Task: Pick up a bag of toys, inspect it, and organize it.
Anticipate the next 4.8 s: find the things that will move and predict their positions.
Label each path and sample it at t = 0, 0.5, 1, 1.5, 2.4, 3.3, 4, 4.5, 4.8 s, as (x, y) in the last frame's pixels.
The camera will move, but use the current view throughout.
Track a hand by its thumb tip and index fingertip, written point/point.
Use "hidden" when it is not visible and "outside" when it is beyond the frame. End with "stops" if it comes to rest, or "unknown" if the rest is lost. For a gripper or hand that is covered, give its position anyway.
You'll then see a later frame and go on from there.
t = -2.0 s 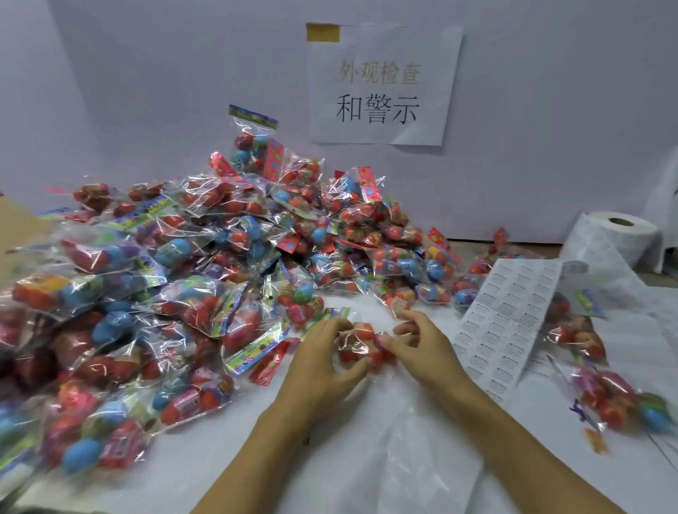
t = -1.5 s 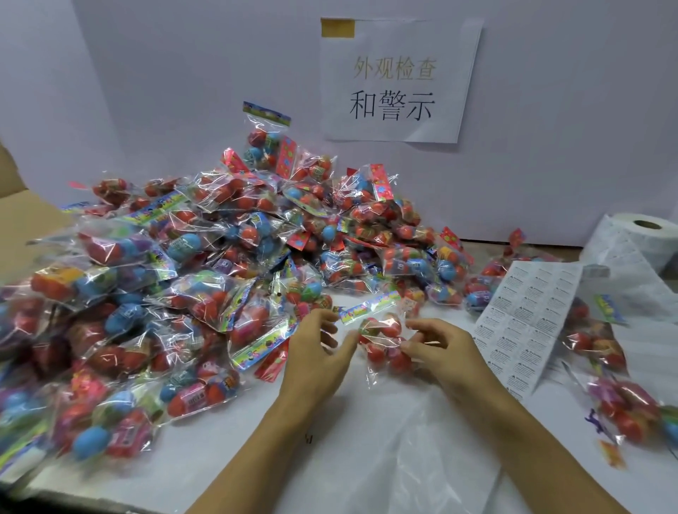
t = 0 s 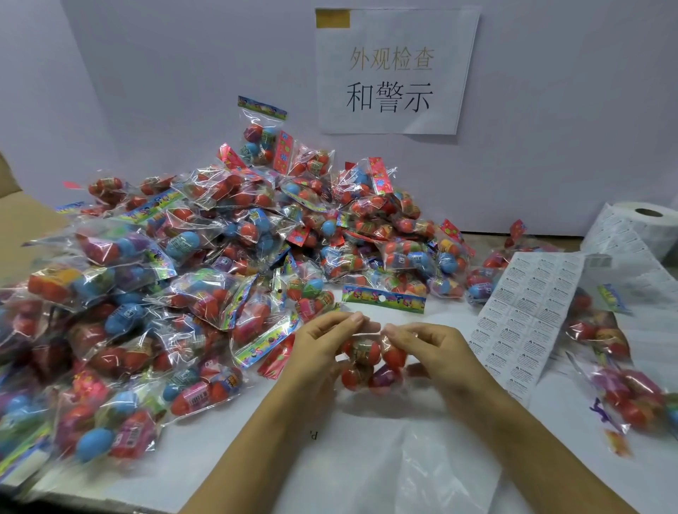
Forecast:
clear bag of red and purple toy eggs: (376, 352) (375, 353) (389, 338) (359, 319) (366, 341) (374, 362) (382, 365) (379, 371) (371, 373)
left hand: (366, 317)/(373, 322) (357, 307)/(375, 317) (383, 322)/(382, 328) (344, 306)/(340, 302) (363, 314)/(354, 313) (370, 319)/(377, 328) (359, 313)/(374, 314) (381, 326)/(380, 327) (372, 327)/(374, 330)
right hand: (384, 323)/(378, 334) (392, 321)/(382, 330) (418, 308)/(404, 313) (406, 314)/(400, 319) (392, 322)/(385, 322) (385, 323)/(375, 327) (406, 315)/(393, 322) (383, 332)/(377, 334) (386, 333)/(383, 335)

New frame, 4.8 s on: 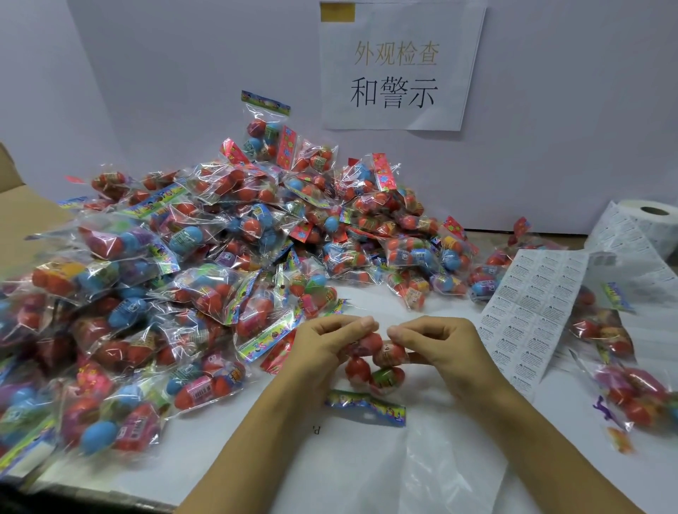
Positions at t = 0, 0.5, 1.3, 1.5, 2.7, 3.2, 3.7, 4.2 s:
clear bag of red and purple toy eggs: (374, 369) (374, 360) (397, 346) (387, 356) (375, 340) (379, 296) (380, 336) (379, 356)
left hand: (375, 323)/(377, 326) (353, 301)/(376, 310) (360, 302)/(371, 307) (378, 317)/(377, 315) (359, 300)/(375, 305) (357, 299)/(361, 316) (377, 323)/(376, 318) (377, 326)/(370, 309)
right hand: (390, 329)/(386, 331) (411, 308)/(390, 317) (386, 327)/(387, 315) (388, 326)/(376, 324) (407, 308)/(390, 305) (406, 311)/(391, 326) (394, 319)/(384, 316) (393, 326)/(382, 327)

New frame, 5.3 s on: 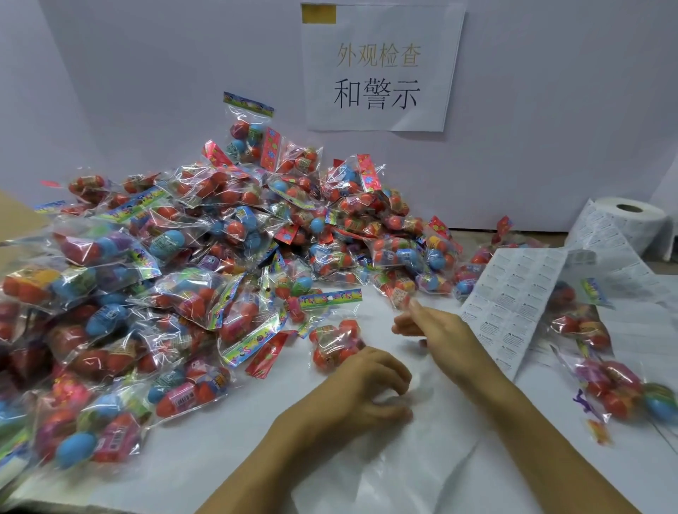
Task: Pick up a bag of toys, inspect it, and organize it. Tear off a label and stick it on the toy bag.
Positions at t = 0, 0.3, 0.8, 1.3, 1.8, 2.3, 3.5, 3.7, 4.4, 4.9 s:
long white strip of labels: (502, 320) (486, 330) (444, 326) (456, 323) (464, 321) (471, 319) (484, 325) (484, 310) (506, 323) (506, 323)
small white printed label: hidden hidden hidden hidden hidden hidden hidden (422, 323) (375, 330) (372, 334)
left hand: (413, 406)/(409, 391) (371, 390)/(378, 358) (389, 363)/(393, 355) (383, 338)/(392, 339) (385, 348)/(396, 344) (385, 344)/(394, 349) (386, 369)/(390, 358) (386, 383)/(402, 371) (369, 321)/(385, 337) (364, 326)/(380, 332)
right hand: (413, 298)/(393, 321) (404, 319)/(388, 315) (419, 302)/(409, 292) (384, 338)/(389, 339) (385, 340)/(385, 345) (384, 339)/(386, 346) (407, 339)/(403, 348) (421, 316)/(418, 329) (383, 334)/(382, 331) (378, 331)/(381, 329)

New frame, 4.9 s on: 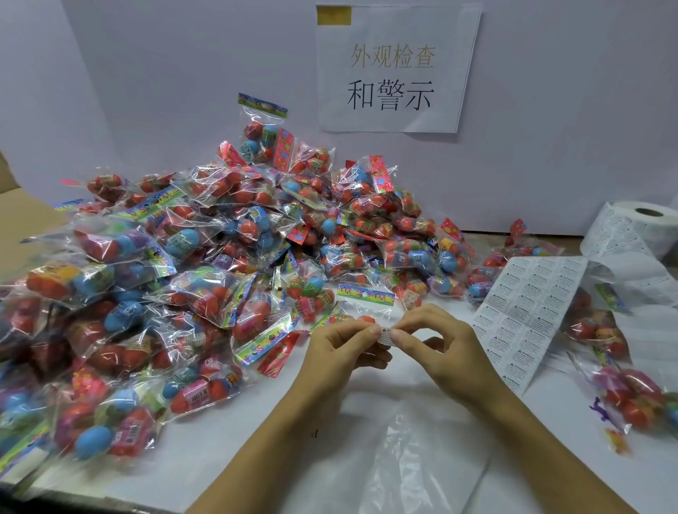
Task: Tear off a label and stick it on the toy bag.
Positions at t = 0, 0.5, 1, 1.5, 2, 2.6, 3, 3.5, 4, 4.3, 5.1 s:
clear bag of red and purple toy eggs: (358, 316) (373, 337) (392, 362) (397, 339) (362, 313) (366, 313) (366, 312) (349, 303) (360, 306) stops
small white printed label: (385, 336) (450, 267) (458, 262) (480, 263) (392, 329) (386, 340) (390, 338) (379, 327) stops
left hand: (376, 327)/(392, 334) (383, 360)/(378, 327) (388, 331)/(385, 330) (405, 361)/(384, 317) (371, 326)/(359, 302) (377, 336)/(361, 299) (382, 343)/(359, 299) (375, 331)/(348, 294) (383, 333)/(353, 293) (382, 331)/(353, 295) (379, 328)/(353, 295)
right hand: (390, 333)/(393, 330) (401, 323)/(452, 264) (395, 332)/(454, 262) (409, 310)/(476, 263) (395, 324)/(397, 332) (388, 335)/(394, 343) (392, 328)/(395, 338) (397, 324)/(419, 274) (385, 329)/(418, 281) (387, 327)/(414, 287) (390, 327)/(395, 310)

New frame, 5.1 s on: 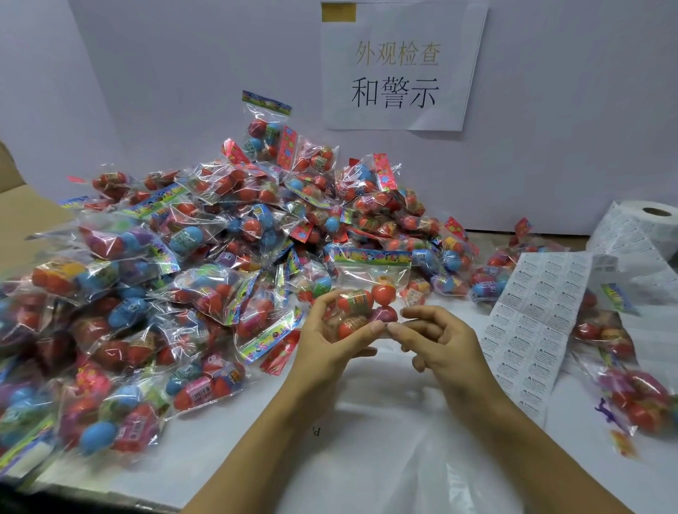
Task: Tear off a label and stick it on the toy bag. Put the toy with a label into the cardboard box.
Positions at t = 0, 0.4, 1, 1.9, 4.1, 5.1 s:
small white printed label: (385, 330) (375, 345) (383, 334) (389, 330) hidden hidden
clear bag of red toy eggs with green and yellow wrappers: (414, 288) (414, 288) (414, 288) (414, 288) (414, 288) (396, 309)
left hand: (382, 326)/(356, 293) (379, 328)/(350, 307) (378, 327)/(350, 302) (382, 329)/(355, 304) (397, 359)/(398, 355) (363, 322)/(363, 327)
right hand: (394, 325)/(398, 309) (386, 333)/(393, 313) (394, 324)/(410, 298) (390, 333)/(411, 292) (485, 349)/(483, 352) (392, 328)/(394, 311)

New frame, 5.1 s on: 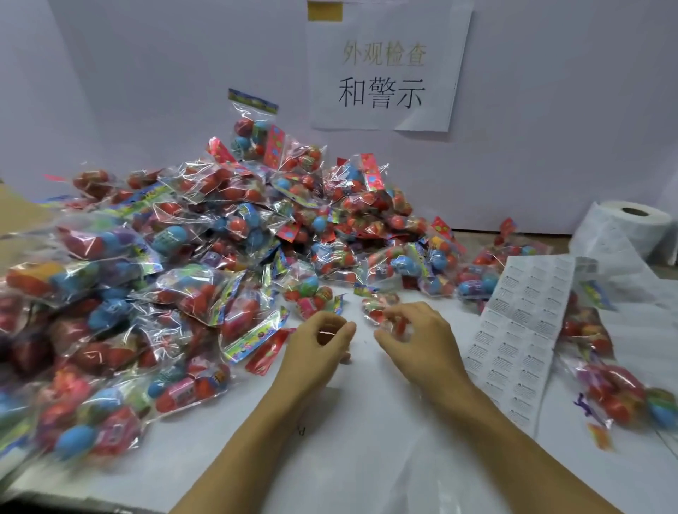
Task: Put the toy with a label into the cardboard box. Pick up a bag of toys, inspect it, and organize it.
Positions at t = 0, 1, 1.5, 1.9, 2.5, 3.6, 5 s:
clear bag of red toy eggs with green and yellow wrappers: (381, 308) (354, 328) (357, 342) (362, 351) (360, 351) (357, 354) (355, 349)
left hand: (349, 321)/(350, 326) (346, 324)/(349, 303) (358, 321)/(354, 311) (360, 326)/(358, 321) (344, 314)/(351, 314) (338, 301)/(347, 310) (359, 314)/(339, 298)
right hand: (378, 327)/(380, 310) (360, 320)/(364, 322) (367, 314)/(363, 315) (370, 322)/(367, 328) (363, 324)/(364, 338) (379, 305)/(374, 317) (359, 323)/(365, 308)

